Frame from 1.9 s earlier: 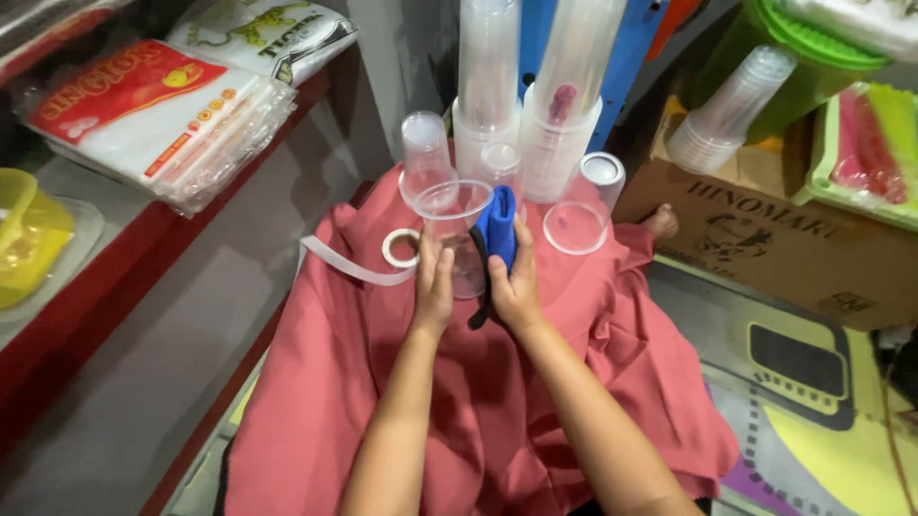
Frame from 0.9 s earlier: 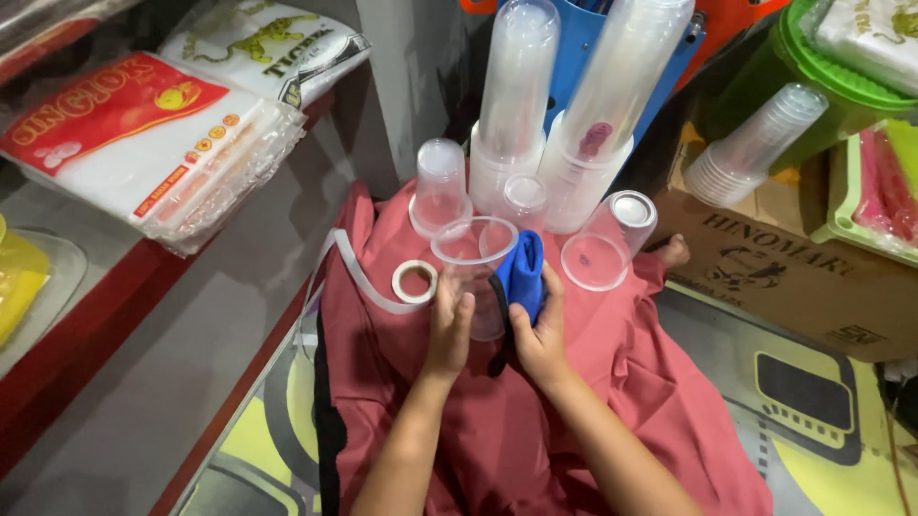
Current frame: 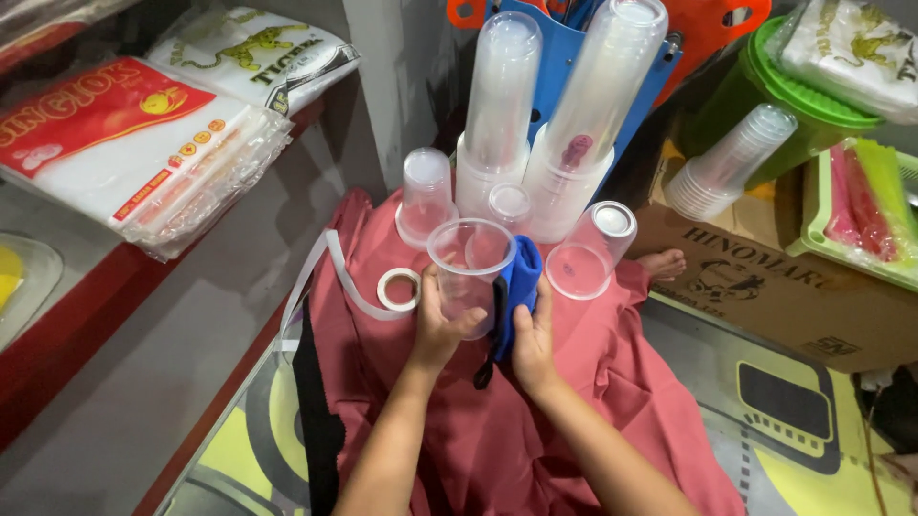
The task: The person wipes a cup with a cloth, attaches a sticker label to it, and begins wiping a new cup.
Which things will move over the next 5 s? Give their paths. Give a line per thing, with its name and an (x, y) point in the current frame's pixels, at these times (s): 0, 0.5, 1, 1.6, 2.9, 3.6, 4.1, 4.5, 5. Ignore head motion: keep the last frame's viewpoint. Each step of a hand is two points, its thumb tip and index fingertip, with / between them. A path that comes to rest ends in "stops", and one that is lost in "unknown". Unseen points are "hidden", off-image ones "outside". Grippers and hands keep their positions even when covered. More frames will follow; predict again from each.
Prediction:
clear plastic cup: (469, 275) (467, 275) (485, 281) (493, 291) (501, 267) (479, 284) (475, 283) (475, 283) (487, 296)
blue cloth with black trim: (516, 294) (509, 296) (537, 291) (546, 294) (505, 308) (485, 311) (502, 296) (522, 283) (511, 309)
left hand: (485, 310)/(447, 254) (492, 317)/(462, 257) (485, 312)/(457, 258) (508, 352)/(474, 255) (510, 332)/(486, 265) (503, 334)/(470, 261) (506, 333)/(474, 258) (506, 335)/(464, 252) (515, 328)/(473, 271)
right hand: (524, 303)/(535, 264) (502, 329)/(527, 279) (535, 319)/(550, 276) (539, 309)/(559, 267) (545, 354)/(536, 299) (459, 334)/(492, 309) (498, 339)/(490, 284) (522, 303)/(538, 276) (523, 349)/(504, 313)

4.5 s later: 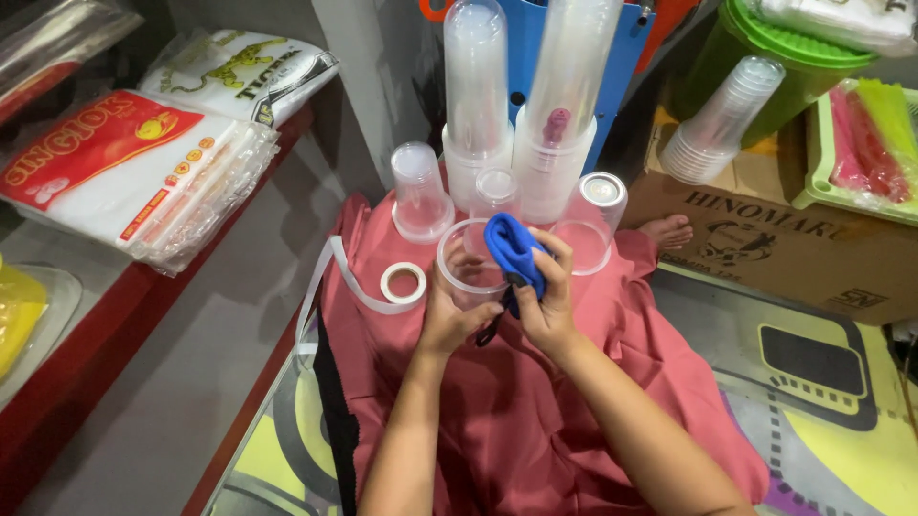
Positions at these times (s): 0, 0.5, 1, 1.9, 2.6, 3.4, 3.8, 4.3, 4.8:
clear plastic cup: (473, 265) (486, 276) (495, 284) (474, 282) (464, 278) (467, 279) (460, 283) (455, 288) (483, 290)
blue cloth with black trim: (515, 258) (509, 285) (524, 296) (467, 280) (447, 273) (455, 277) (456, 286) (442, 288) (469, 293)
left hand: (508, 312)/(461, 237) (517, 305)/(470, 253) (510, 309)/(442, 245) (429, 273)/(438, 261) (443, 278)/(436, 251) (494, 323)/(446, 254) (442, 293)/(422, 252) (460, 301)/(438, 256) (479, 316)/(475, 265)
right hand: (519, 278)/(530, 248) (523, 322)/(502, 290) (556, 342)/(522, 296) (497, 299)/(495, 272) (488, 317)/(451, 296) (498, 327)/(467, 284) (486, 341)/(469, 283) (490, 334)/(451, 290) (473, 367)/(477, 276)

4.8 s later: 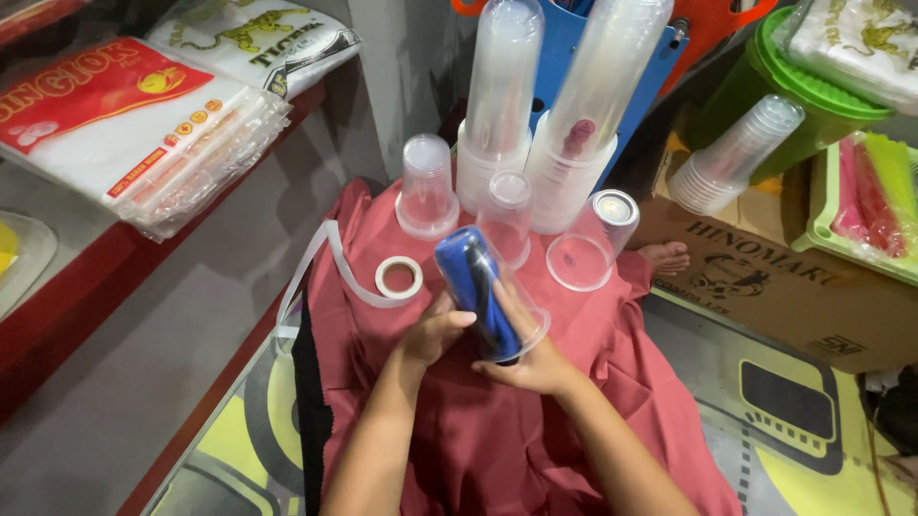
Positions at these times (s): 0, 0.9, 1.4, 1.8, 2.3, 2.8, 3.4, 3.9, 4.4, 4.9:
clear plastic cup: (489, 292) (490, 293) (493, 287) (482, 295) (481, 290) (474, 288) (484, 287) (487, 297) (508, 286) (501, 293)
blue cloth with black trim: (478, 294) (485, 295) (484, 290) (470, 296) (471, 293) (463, 288) (480, 288) (472, 290) (498, 283) (494, 290)
left hand: (484, 317)/(484, 266) (491, 316)/(461, 254) (469, 297)/(466, 252) (478, 308)/(460, 259) (447, 283)/(444, 241) (468, 294)/(447, 246) (460, 292)/(456, 247) (474, 303)/(473, 264) (488, 308)/(488, 254) (497, 330)/(490, 275)
right hand: (472, 368)/(488, 277) (491, 373)/(499, 272) (475, 361)/(492, 278) (476, 369)/(480, 290) (472, 362)/(480, 282) (472, 360)/(473, 286) (479, 352)/(492, 274) (474, 344)/(478, 297) (499, 338)/(525, 274) (492, 349)/(517, 281)

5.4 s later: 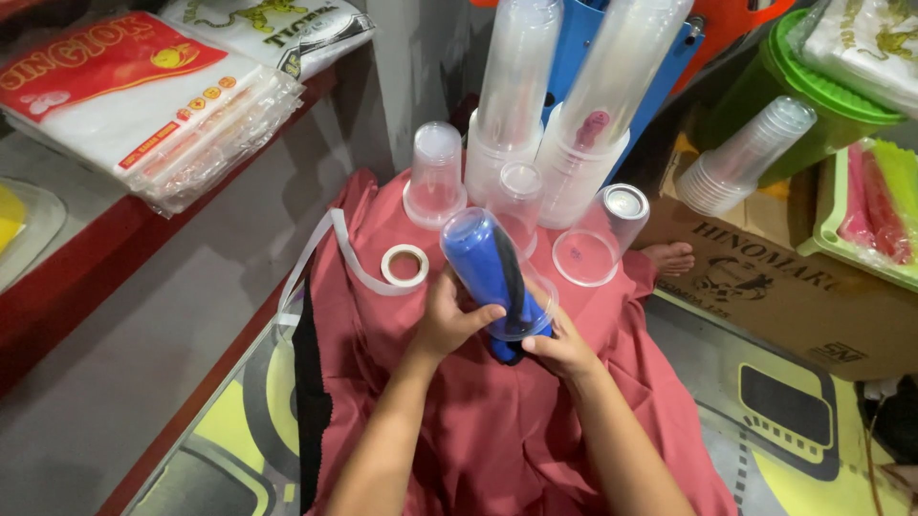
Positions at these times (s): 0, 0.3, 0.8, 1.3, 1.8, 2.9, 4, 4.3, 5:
clear plastic cup: (495, 274) (491, 273) (497, 278) (494, 274) (477, 264) (443, 270) (451, 264) (461, 267) (476, 262)
blue cloth with black trim: (496, 284) (493, 286) (501, 292) (494, 285) (500, 311) (517, 318) (511, 313) (522, 316) (513, 321)
left hand: (505, 315)/(481, 263) (500, 314)/(486, 269) (496, 311)/(491, 261) (494, 305)/(479, 252) (487, 294)/(465, 239) (469, 301)/(426, 258) (425, 283)/(455, 249) (451, 315)/(470, 253) (468, 290)/(479, 261)
right hand: (518, 344)/(513, 267) (514, 336)/(505, 262) (502, 356)/(508, 259) (496, 341)/(506, 272) (537, 321)/(514, 267) (514, 321)/(532, 258) (500, 333)/(525, 319) (511, 325)/(526, 300) (506, 327)/(511, 307)

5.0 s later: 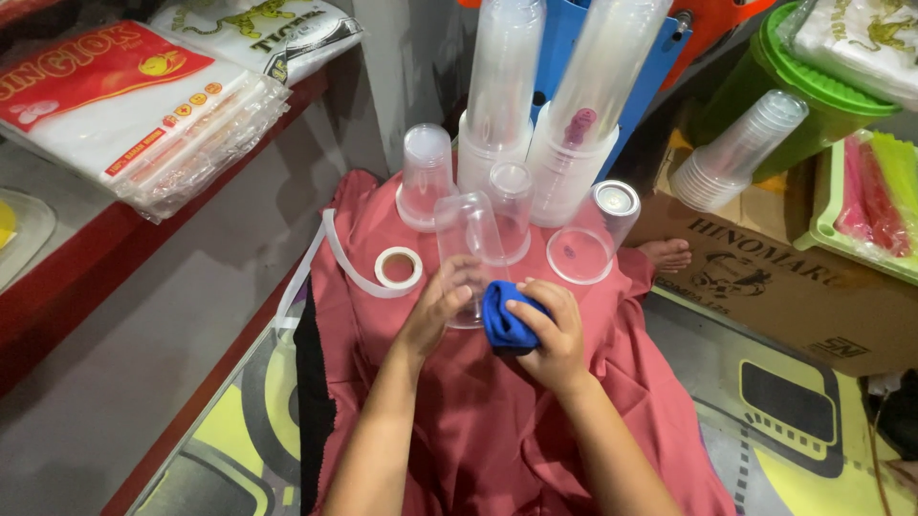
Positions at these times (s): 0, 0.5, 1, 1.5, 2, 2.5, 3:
blue cloth with black trim: (509, 317) (516, 310) (522, 301) (523, 305) (512, 325) (523, 316) (509, 331)
left hand: (464, 288)/(475, 259) (469, 287)/(478, 262) (468, 285)/(471, 253) (481, 302)/(473, 257) (484, 307)/(467, 250) (473, 317)/(468, 248) (461, 295)/(465, 255)
right hand: (502, 323)/(507, 303) (497, 320)/(518, 293) (509, 311)/(527, 280) (517, 315)/(526, 285) (506, 333)/(509, 310) (506, 322)/(526, 291) (499, 342)/(501, 319)

